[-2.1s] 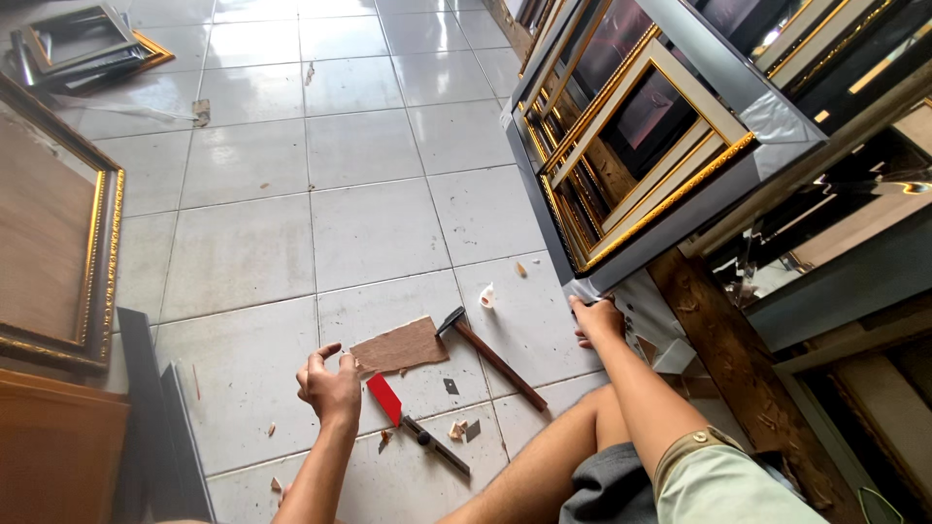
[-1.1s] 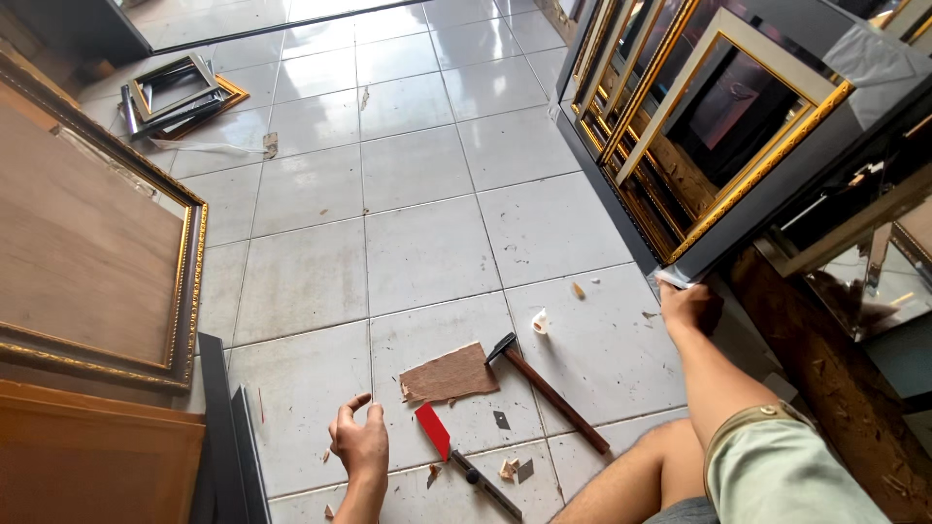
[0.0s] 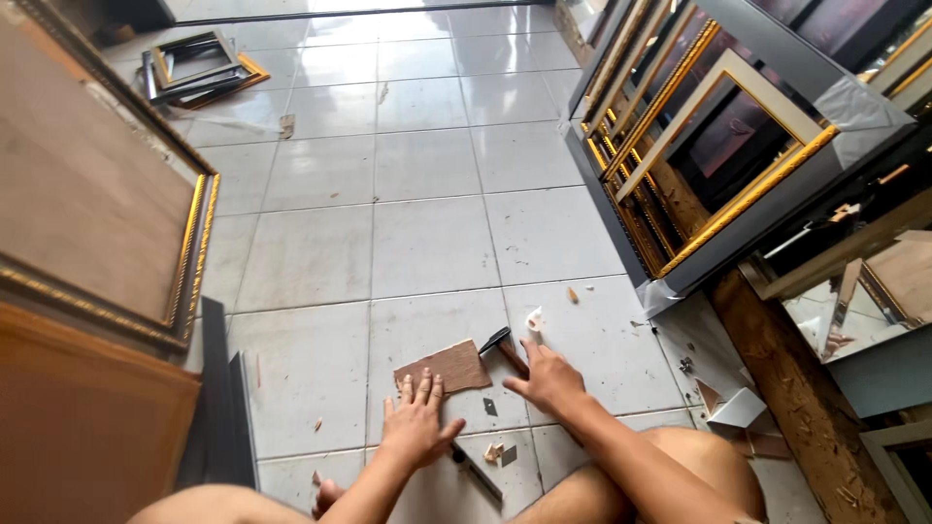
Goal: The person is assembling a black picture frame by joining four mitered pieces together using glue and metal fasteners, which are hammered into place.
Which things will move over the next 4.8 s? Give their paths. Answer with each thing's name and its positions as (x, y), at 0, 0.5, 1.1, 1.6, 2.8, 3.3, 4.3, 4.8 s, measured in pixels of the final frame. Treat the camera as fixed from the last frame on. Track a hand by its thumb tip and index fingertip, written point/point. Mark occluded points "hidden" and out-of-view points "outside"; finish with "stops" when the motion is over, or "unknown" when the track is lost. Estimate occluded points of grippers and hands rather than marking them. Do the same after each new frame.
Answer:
small plywood scrap: (443, 371) (483, 445) (465, 452) stops
hammer with wooden handle: (536, 378) (558, 428) (549, 415) stops
red-handled bevel gauge: (466, 461) (459, 508) (460, 495) stops
long black mitered frame strip: (217, 393) (217, 393) (217, 393) (320, 272) (357, 295) (325, 311) (329, 298) (330, 298)
short black mitered frame strip: (243, 422) (243, 422) (248, 383) (272, 428) stops
left hand: (465, 418)/(437, 376) (487, 485)/(467, 461) (306, 440)/(240, 412) (308, 348)/(295, 327) (385, 390)/(360, 364) (429, 393)/(438, 373) (436, 356)/(432, 358) (411, 335)/(404, 339)
right hand: (501, 382)/(524, 340) (557, 431)/(544, 412) (479, 453)/(491, 448) (485, 433)/(493, 430) (441, 382)/(440, 343) (463, 394)/(450, 371) (467, 364)/(454, 348) (432, 372)/(443, 347)

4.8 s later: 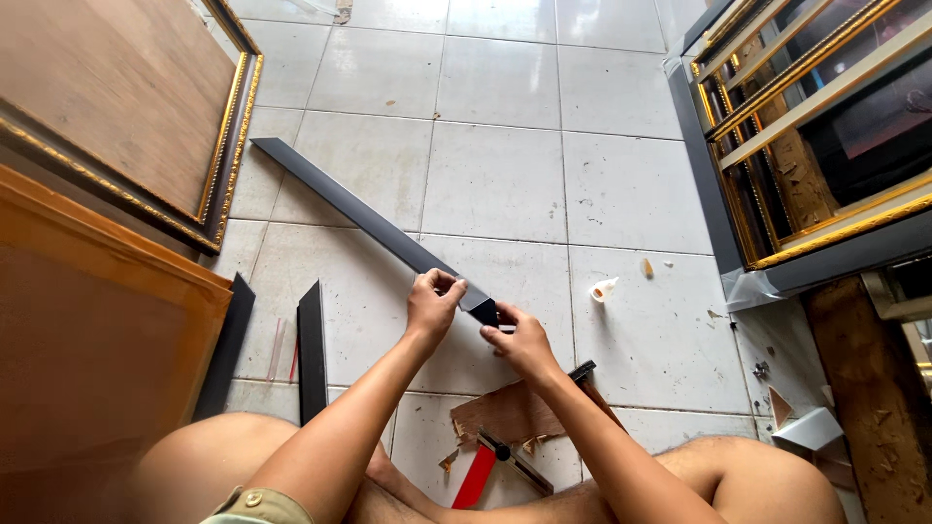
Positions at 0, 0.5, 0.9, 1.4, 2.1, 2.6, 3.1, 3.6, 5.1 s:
short black mitered frame strip: (312, 357) (303, 329) (391, 317) (368, 322) (363, 379) stops
long black mitered frame strip: (224, 349) (224, 349) (224, 349) (224, 349) (262, 339) (284, 342) (307, 345) stops
short black mitered frame strip: hidden hidden hidden hidden hidden hidden outside outside (508, 247)
clear plastic corner sleeve: (467, 295) (476, 278) stops
left hand: (463, 284)/(454, 286) (333, 320)/(272, 340) (410, 292)/(389, 275) (370, 306)/(377, 289) (329, 311)/(259, 312) (331, 259)/(316, 246) outside outside (491, 274)/(462, 248)
right hand: (481, 329)/(494, 303) (484, 322)/(505, 343) (501, 352)/(490, 358) (505, 389)/(481, 400) (484, 403)/(480, 408) (492, 406)/(488, 415) outside/(105, 520) outside (568, 350)/(554, 361)

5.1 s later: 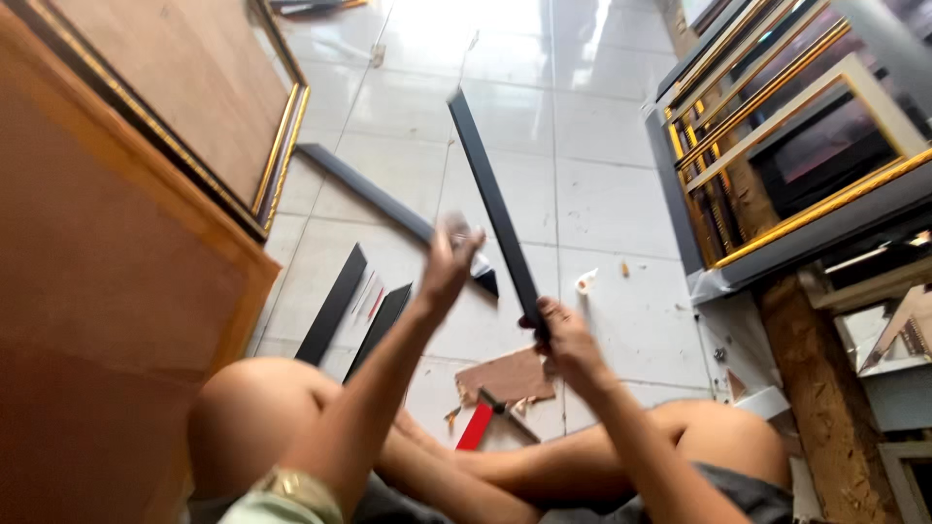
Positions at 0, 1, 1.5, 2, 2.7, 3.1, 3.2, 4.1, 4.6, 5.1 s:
small plywood scrap: (505, 378) (505, 378) (505, 378) (505, 378) (505, 378) (513, 382) (520, 384) (412, 355) stops
long black mitered frame strip: (396, 213) (396, 213) (398, 209) (401, 240) (391, 196) stops
short black mitered frame strip: (498, 215) (504, 258) (536, 232) (557, 224) (563, 220) stops
clear plastic corner sleeve: (481, 266) (481, 266) hidden hidden (466, 252) stops
clear plastic corner sleeve: (456, 230) (510, 315) (540, 260) (546, 256) (558, 254) stops
small metal blade piece: hidden hidden hidden hidden hidden hidden hidden (540, 382) (531, 311) (539, 285)
left hand: (485, 229)/(464, 218) (506, 330)/(501, 316) (499, 277)/(499, 253) (510, 326)/(507, 294) (469, 286)/(468, 250) (518, 379)/(514, 346) (517, 407)/(518, 353) (477, 349)/(438, 312) (479, 355)/(438, 310) (482, 356)/(439, 309)
right hand: (544, 302)/(533, 312) (510, 311)/(515, 306) (534, 288)/(530, 295) (541, 293)/(552, 295) (560, 309)/(558, 298) (535, 372)/(524, 348) (540, 362)/(535, 342) (544, 387)/(545, 376) (526, 319)/(525, 310) (544, 288)/(544, 285)

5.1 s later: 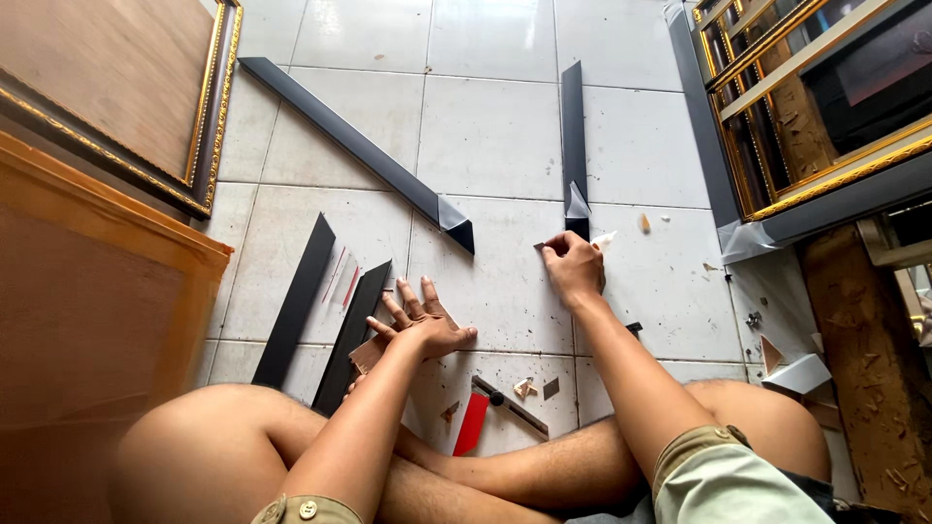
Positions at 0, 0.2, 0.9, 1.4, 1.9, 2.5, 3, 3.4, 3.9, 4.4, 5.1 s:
small metal blade piece: (540, 246) (535, 248) (530, 269) (522, 276) (535, 232) (506, 232) (513, 215) (505, 215) (503, 216) (486, 262) (525, 279)
right hand: (546, 249)/(546, 246) (542, 251)/(541, 246) (532, 272)/(529, 269) (519, 287)/(519, 285) (540, 237)/(539, 235) (506, 239)/(506, 237) (518, 216)/(520, 216) (508, 214)/(511, 214) (501, 220)/(499, 214) (488, 269)/(480, 264) (525, 284)/(519, 282)

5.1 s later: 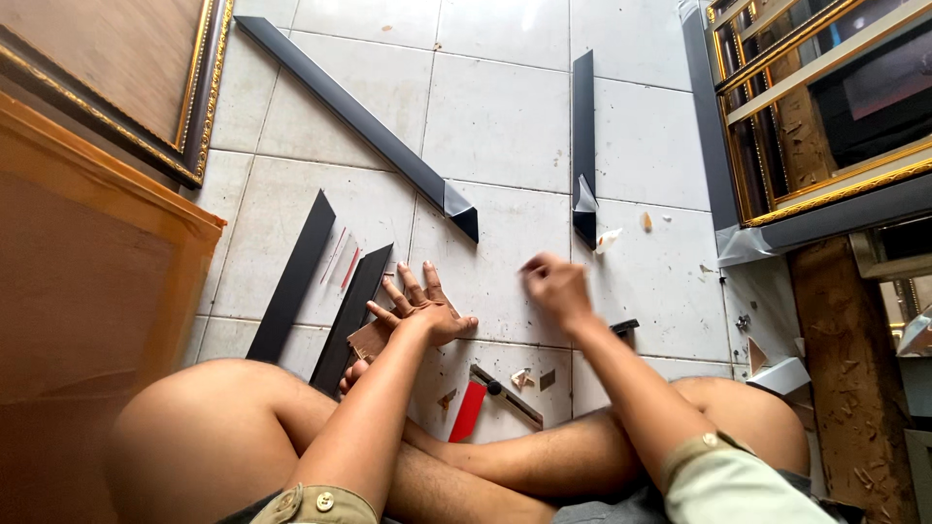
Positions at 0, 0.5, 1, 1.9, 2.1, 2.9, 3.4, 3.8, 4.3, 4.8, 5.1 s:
long black mitered frame strip: (361, 122) (361, 122) (361, 122) (360, 120) (370, 157) (370, 159) stops
short black mitered frame strip: (584, 147) (584, 147) (584, 148) (588, 176) (592, 177) (578, 181) (570, 176) stops
clear plastic corner sleeve: (456, 199) (456, 199) (456, 199) (452, 205) (459, 212) (484, 243) stops
clear plastic corner sleeve: (585, 198) (585, 198) (584, 197) (551, 218) (550, 218) (532, 228) stops
small metal blade piece: (524, 271) (519, 317) (510, 359) stops
left hand: (471, 323)/(424, 267) (469, 324)/(429, 271) (509, 315)/(502, 320) (468, 247)/(471, 208) (495, 276)/(495, 235) stops
right hand: (525, 276)/(518, 274) (519, 323)/(512, 322) (540, 257)/(570, 230) (527, 254)/(540, 238) (528, 256)/(540, 239) (522, 252)/(520, 272) (517, 250)/(517, 273) (517, 245)/(517, 270) (516, 245)/(517, 273) (518, 284)/(518, 281) (520, 250)/(517, 276)

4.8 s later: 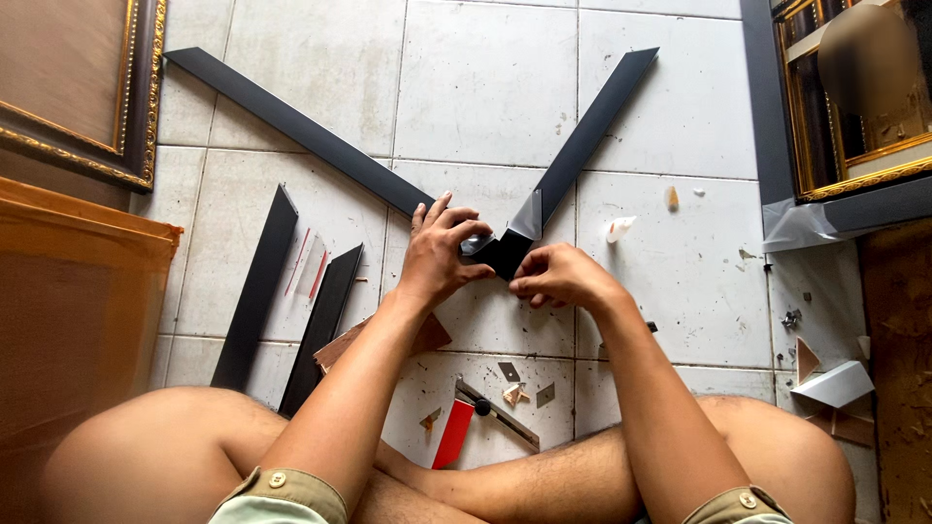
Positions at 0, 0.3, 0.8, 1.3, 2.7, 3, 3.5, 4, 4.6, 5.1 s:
right hand: (514, 291)/(517, 284) (518, 248)/(515, 278) (474, 318)/(490, 262) (479, 299)/(507, 245) (515, 257)/(536, 275) (532, 236)/(534, 262) (520, 257)/(514, 284) stops

